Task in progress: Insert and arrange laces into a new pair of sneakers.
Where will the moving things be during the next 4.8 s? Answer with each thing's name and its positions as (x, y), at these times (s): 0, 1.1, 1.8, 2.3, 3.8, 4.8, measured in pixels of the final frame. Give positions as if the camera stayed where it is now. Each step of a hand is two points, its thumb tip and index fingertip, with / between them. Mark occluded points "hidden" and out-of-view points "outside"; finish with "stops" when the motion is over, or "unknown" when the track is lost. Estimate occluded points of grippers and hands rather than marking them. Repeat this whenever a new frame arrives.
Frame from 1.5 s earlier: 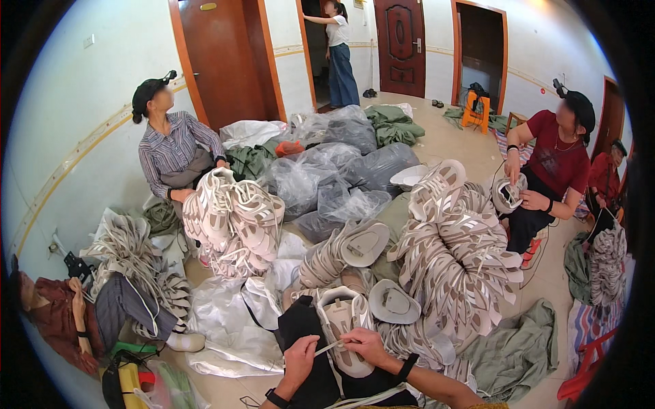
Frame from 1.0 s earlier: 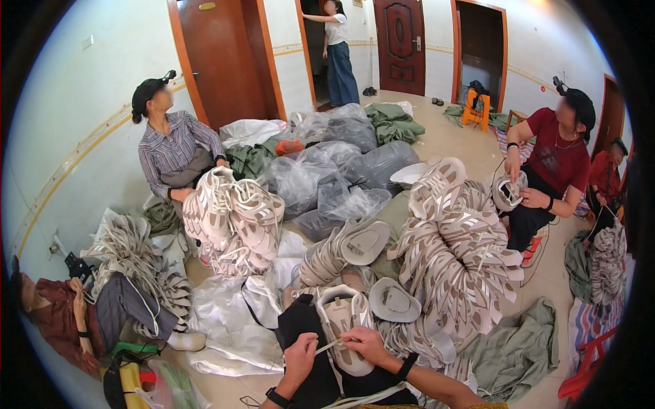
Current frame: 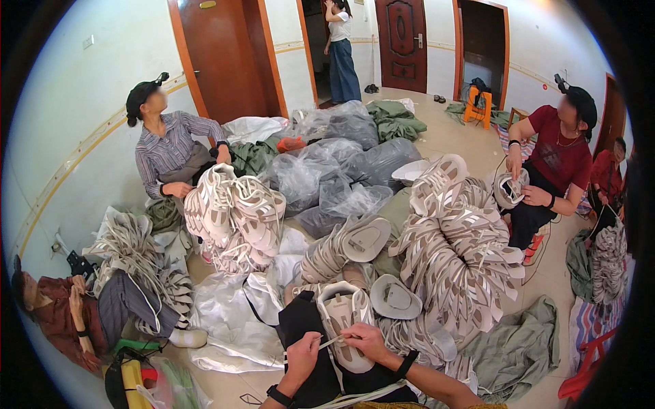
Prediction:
white shoelace: (330, 342) (331, 340) (336, 336) (341, 337) (337, 339) (343, 342)
left hand: (319, 340)/(318, 336) (324, 342)/(323, 340) (323, 339)/(321, 339) (324, 340)/(323, 339) (332, 339)/(331, 336) (334, 340)/(331, 337)
right hand: (347, 341)/(344, 332) (347, 340)/(344, 331) (351, 340)/(348, 332) (358, 331)/(353, 323) (343, 344)/(337, 333) (344, 350)/(341, 342)

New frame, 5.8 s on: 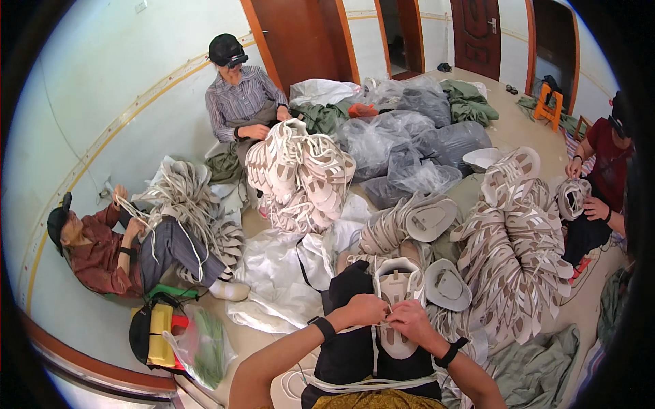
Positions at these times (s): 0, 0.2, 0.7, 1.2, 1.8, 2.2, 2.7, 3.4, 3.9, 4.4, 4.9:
white shoelace: (383, 323) (381, 323) (377, 328) (382, 328) (343, 320) (348, 322) (406, 315) (402, 316) (397, 318) (396, 318) (408, 320)
left hand: (383, 314)/(379, 312) (383, 311)/(378, 311) (378, 318)/(372, 321) (383, 315)/(377, 314) (406, 307)/(399, 303) (410, 299)/(405, 298) (393, 303)/(393, 304) (397, 309)/(398, 310) (399, 309)/(393, 311) (397, 310)/(399, 312) (407, 308)/(408, 310)
right hand: (391, 325)/(391, 320) (390, 325)/(390, 321) (386, 332)/(384, 329) (385, 331)/(384, 329) (392, 329)/(391, 325) (393, 331)/(392, 325) (423, 325)/(420, 320) (412, 316)/(412, 312) (410, 315)/(412, 313) (404, 320)/(400, 310) (415, 315)/(416, 302)

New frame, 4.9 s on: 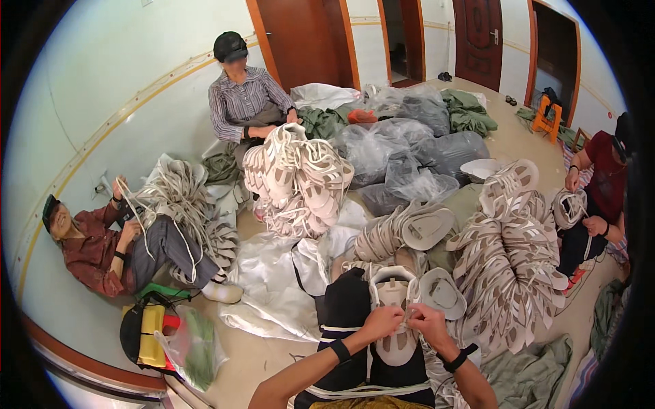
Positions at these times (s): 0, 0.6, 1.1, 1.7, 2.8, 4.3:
white shoelace: (402, 328) (400, 329) (398, 331) (400, 330) (386, 324) (377, 321)
left hand: (402, 317)/(403, 318) (402, 318)/(404, 318) (400, 319)/(397, 323) (403, 318)/(403, 317) (380, 317)/(379, 315) (353, 287)/(357, 285)
right hand: (409, 323)/(411, 311) (409, 320)/(413, 314) (411, 323)/(417, 317) (411, 320)/(414, 316) (391, 320)/(396, 318) (386, 320)/(385, 315)

